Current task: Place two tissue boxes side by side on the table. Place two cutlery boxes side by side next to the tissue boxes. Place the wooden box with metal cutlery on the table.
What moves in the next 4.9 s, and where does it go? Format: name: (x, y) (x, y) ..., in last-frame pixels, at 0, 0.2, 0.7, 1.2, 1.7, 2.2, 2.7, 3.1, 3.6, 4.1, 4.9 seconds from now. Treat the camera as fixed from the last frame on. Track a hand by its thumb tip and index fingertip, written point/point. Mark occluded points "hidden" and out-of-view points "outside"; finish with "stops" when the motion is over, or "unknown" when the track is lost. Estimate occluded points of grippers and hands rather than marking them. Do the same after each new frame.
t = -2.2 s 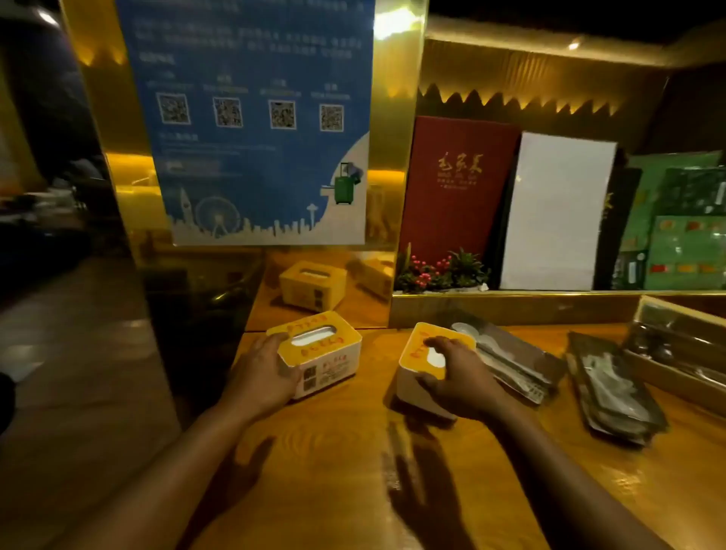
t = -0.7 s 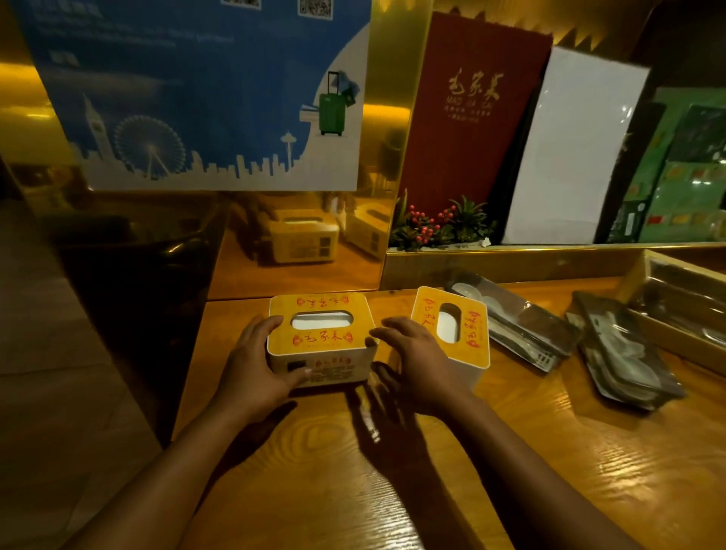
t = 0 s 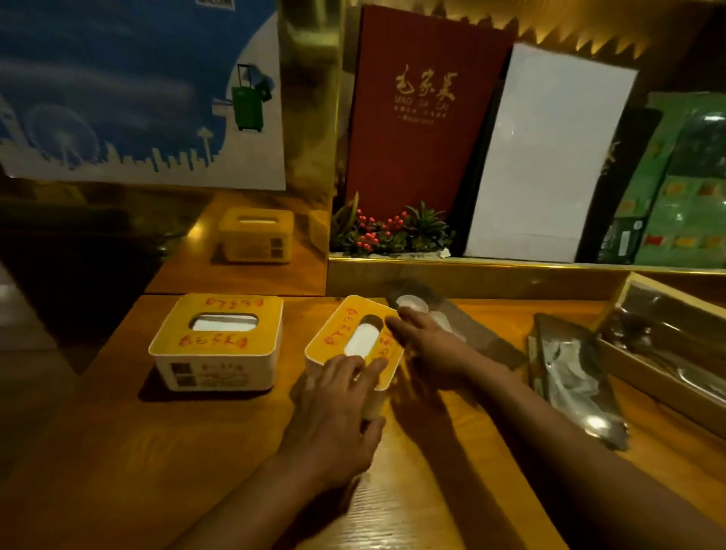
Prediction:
white tissue box with yellow lid: (356, 349) (361, 351) (344, 338) (345, 337) (342, 340) stops
gray clear cutlery box with white spoons: (454, 332) (454, 332) (454, 332) (454, 332) (453, 339) (450, 356) (453, 369) (451, 365) stops
gray clear cutlery box with white spoons: (576, 380) (576, 380) (576, 380) (576, 380) (576, 380) (576, 380) (576, 380) (566, 380) (544, 359) (536, 361) (534, 363)
wooden box with metal cutlery: (669, 346) (669, 346) (669, 346) (669, 346) (669, 346) (669, 346) (669, 346) (669, 346) (669, 346) (669, 346) (683, 375)
left hand: (390, 412)/(384, 349) (389, 393)/(365, 338) (319, 365)/(313, 324) (310, 376)/(308, 333) (333, 372)/(321, 320) (485, 389)/(452, 344) (457, 392)/(447, 358) (460, 387)/(453, 349) (589, 423)/(556, 372) (564, 420)/(552, 387) (649, 345)/(611, 315)
right hand: (416, 355)/(391, 309) (407, 358)/(397, 316) (380, 359)/(380, 335) (379, 359)/(381, 336) (426, 363)/(423, 316) (481, 406)/(483, 368) (534, 446)/(517, 408) (589, 446)/(579, 382) (577, 420)/(559, 365) (577, 415)/(558, 366) outside

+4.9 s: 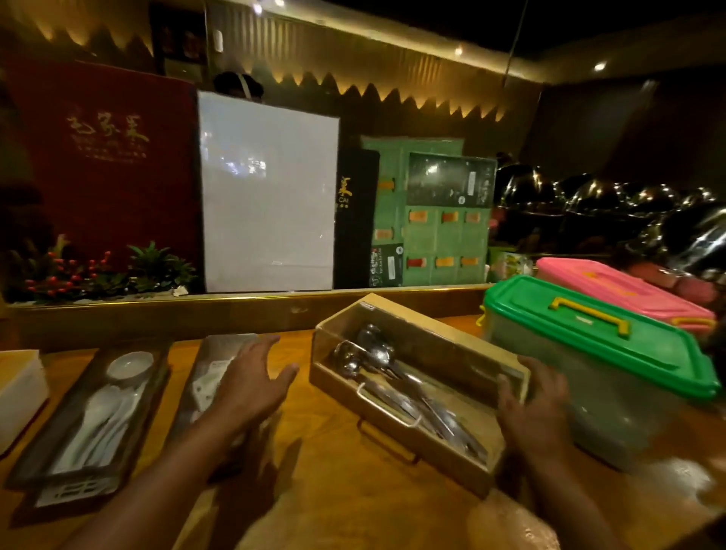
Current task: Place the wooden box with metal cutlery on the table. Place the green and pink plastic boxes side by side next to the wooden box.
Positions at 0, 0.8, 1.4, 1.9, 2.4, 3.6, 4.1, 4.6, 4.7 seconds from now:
wooden box with metal cutlery: (414, 388) (394, 390) (370, 376) (359, 369) (355, 367) (334, 353) stops
plastic box with green lid: (590, 363) (590, 363) (590, 363) (590, 363) (590, 363) (590, 363) (606, 352) (559, 335) (561, 335)
left hand: (297, 364)/(279, 338) (330, 345)/(309, 337) (314, 367)/(287, 359) (319, 384)/(291, 371) (331, 383)/(290, 370) (639, 455)/(589, 393) (685, 416)/(589, 368) (599, 382)/(539, 352) (604, 380)/(540, 351)
right hand: (501, 381)/(520, 364) (486, 388)/(497, 370) (466, 343)/(457, 329) (454, 327)/(440, 319) (455, 325)/(441, 319) (663, 422)/(671, 405) (640, 387)/(635, 361) (589, 400)/(593, 356) (587, 398)/(597, 353)

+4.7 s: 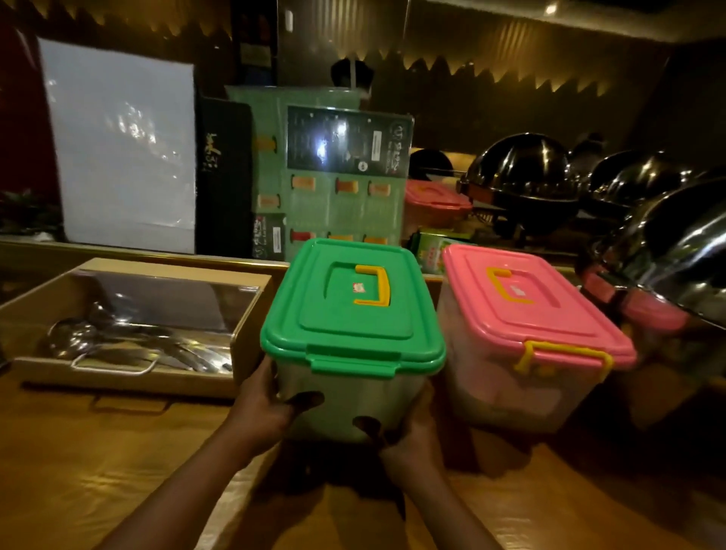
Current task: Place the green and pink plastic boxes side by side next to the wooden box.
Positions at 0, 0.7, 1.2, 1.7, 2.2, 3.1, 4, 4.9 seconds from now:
plastic box with green lid: (354, 335) (347, 332) (347, 332) (347, 332) (347, 332) (355, 327) (391, 317) (373, 309)
left hand: (325, 398)/(302, 348) (367, 452)/(335, 446) (525, 412)/(471, 351) (549, 383)/(496, 337) (547, 378)/(495, 332) (330, 400)/(276, 351) (379, 376)/(347, 322) (272, 367)/(277, 315)
right hand: (354, 421)/(407, 368) (484, 427)/(499, 417) (556, 404)/(589, 376) (564, 388)/(574, 366) (559, 386)/(570, 365) (402, 383)/(414, 341) (458, 364)/(456, 325) (338, 338)/(345, 305)

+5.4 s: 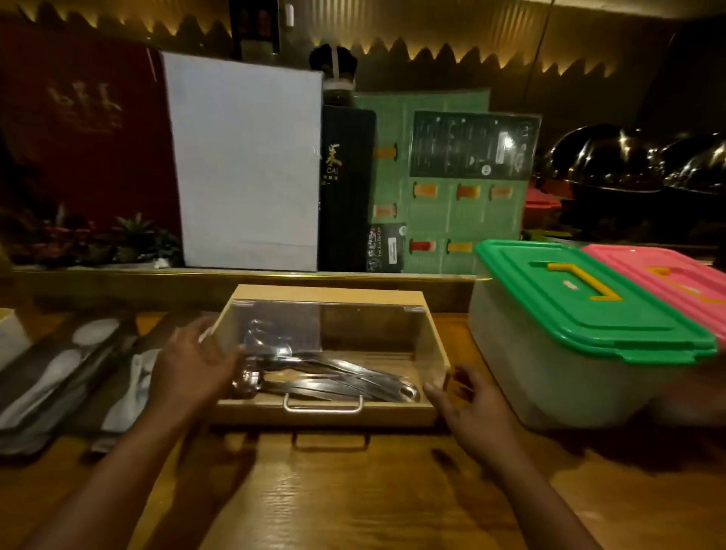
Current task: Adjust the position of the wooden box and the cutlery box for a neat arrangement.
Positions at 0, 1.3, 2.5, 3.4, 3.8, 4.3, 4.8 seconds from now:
gray clear cutlery box with white spoons: (136, 386) (136, 386) (136, 386) (136, 386) (136, 386) (173, 376) (251, 362)
wooden box with metal cutlery: (327, 357) (376, 349) (396, 347) (412, 345) stops
left hand: (246, 349)/(218, 323) (312, 337)/(291, 319) (343, 331)/(317, 314) (307, 343)/(305, 324) (95, 372)/(97, 338) (134, 389)/(148, 362) (222, 381)/(223, 344)
right hand: (424, 387)/(451, 360) (475, 371)/(485, 365) (499, 384)/(501, 352) (416, 387)/(419, 351) (128, 443)/(174, 375) (140, 435)/(175, 379) (243, 411)/(273, 370)

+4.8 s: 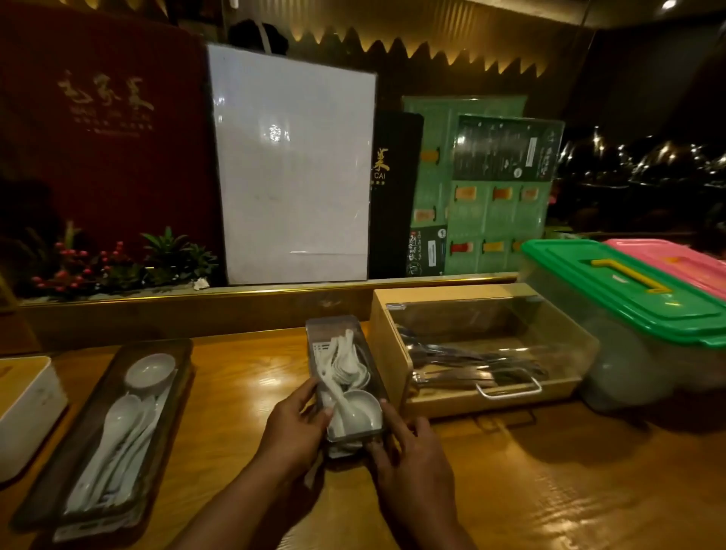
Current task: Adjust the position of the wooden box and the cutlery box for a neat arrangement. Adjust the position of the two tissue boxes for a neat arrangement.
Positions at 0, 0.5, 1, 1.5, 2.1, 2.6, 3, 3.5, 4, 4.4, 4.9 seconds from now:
white tissue box with yellow lid: (25, 411) (25, 411) (25, 411) (25, 411) (25, 411) (25, 411) (25, 411) (25, 411) (25, 411) (25, 411) outside
gray clear cutlery box with white spoons: (113, 437) (113, 437) (113, 437) (129, 432) (213, 417) (281, 390) (291, 387) (294, 386) (290, 386) (294, 391) (294, 391)
gray clear cutlery box with white spoons: (344, 383) (358, 380) stops
left hand: (332, 409)/(329, 370) (341, 405)/(345, 368) (337, 397)/(331, 361) (102, 427)/(102, 387) (168, 453)/(158, 399) (252, 414)/(249, 366) (261, 412)/(258, 366) (261, 410)/(254, 367) (253, 401)/(235, 368) (58, 429)/(67, 389) outside
right hand: (368, 438)/(388, 391) (377, 432)/(400, 386) (370, 440)/(400, 386) outside/(134, 450) (198, 502)/(222, 445) (282, 462)/(300, 420) (293, 465)/(311, 417) (294, 468)/(312, 420) (276, 461)/(307, 412) (106, 476)/(135, 423) outside

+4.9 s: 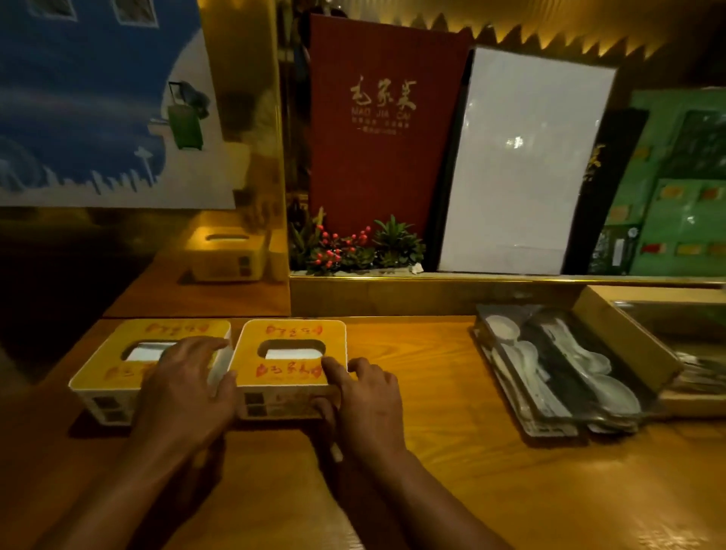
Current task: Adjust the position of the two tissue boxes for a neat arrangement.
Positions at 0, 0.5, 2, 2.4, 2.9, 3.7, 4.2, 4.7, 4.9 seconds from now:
white tissue box with yellow lid: (150, 367) (150, 367) (150, 367) (150, 367) (175, 364) (345, 324) (359, 320) stops
white tissue box with yellow lid: (289, 366) (402, 347) (444, 323) stops
left hand: (235, 378)/(226, 342) (358, 364)/(343, 326) (363, 349)/(332, 303) (205, 347)/(182, 296) (147, 368)/(129, 340) (323, 337)/(304, 306) (336, 332)/(318, 300) stops
right hand: (313, 401)/(326, 357) (433, 365)/(442, 331) (458, 342)/(479, 315) (332, 356)/(347, 318) (208, 392)/(217, 366) (376, 354)/(384, 316) (389, 349)/(397, 318) (388, 355)/(399, 324) (391, 352)/(399, 325)

